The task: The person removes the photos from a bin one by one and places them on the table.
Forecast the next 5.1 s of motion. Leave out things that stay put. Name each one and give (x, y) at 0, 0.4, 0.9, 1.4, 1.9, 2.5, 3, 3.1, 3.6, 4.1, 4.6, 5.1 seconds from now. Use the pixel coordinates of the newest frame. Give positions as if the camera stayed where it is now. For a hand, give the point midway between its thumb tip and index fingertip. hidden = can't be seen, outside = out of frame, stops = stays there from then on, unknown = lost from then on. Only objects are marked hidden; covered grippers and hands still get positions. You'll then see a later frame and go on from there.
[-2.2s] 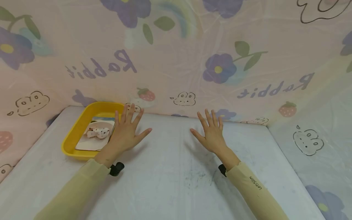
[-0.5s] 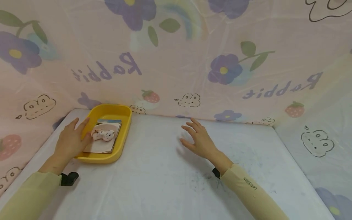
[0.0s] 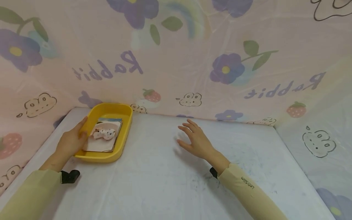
right hand: (179, 135) (171, 134) (154, 130) (133, 122) (118, 118) (109, 120) (108, 121) (109, 121) (109, 122) stops

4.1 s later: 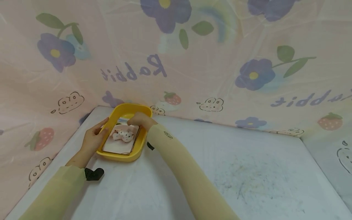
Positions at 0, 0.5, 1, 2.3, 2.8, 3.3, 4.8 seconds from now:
pale photo of a white cartoon cat: (121, 139) (120, 140) (121, 140) (139, 131) (163, 128) (165, 134) (162, 132)
right hand: (130, 123) (130, 125) (130, 125) (149, 115) (171, 114) (173, 121) (147, 111)

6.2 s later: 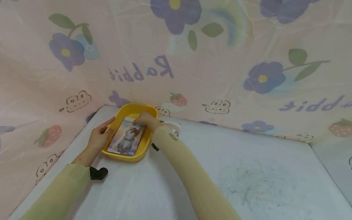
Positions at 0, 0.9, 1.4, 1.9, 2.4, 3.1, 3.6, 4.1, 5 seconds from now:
pastel photo of a gray kitten: (127, 137) (127, 138) (126, 138) (128, 138) (131, 131) (166, 133) (182, 134) (191, 138) (195, 141)
right hand: (136, 124) (138, 126) (136, 128) (132, 124) (138, 117) (168, 117) (185, 120) (194, 124) (197, 130)

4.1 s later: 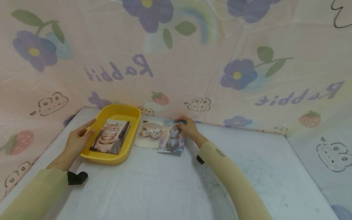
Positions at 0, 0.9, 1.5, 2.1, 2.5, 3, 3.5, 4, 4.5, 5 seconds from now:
right hand: (177, 123) (181, 128) (172, 121) (144, 120) (131, 114) (118, 116) (115, 118) (118, 122) (114, 122) (112, 121)

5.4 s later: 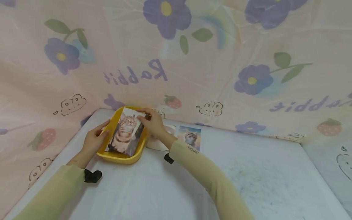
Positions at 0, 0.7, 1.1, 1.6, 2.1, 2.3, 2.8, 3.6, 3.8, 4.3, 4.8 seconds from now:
photo of an orange tabby cat: (126, 131) (162, 133) (184, 139) (199, 140) (214, 143) (216, 145) (215, 148) stops
right hand: (138, 114) (170, 117) (186, 120) (204, 124) (219, 128) (221, 130) (221, 132) (201, 125) (191, 123) (167, 120) (146, 114)

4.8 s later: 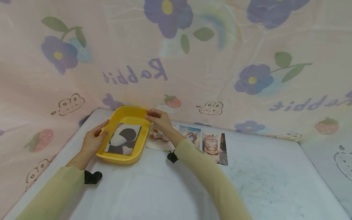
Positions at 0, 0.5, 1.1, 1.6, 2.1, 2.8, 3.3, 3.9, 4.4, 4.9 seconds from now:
right hand: (146, 114) (132, 114) (127, 121) (127, 124) (128, 125) (128, 128) (127, 128) (127, 127) (126, 129) (125, 125)

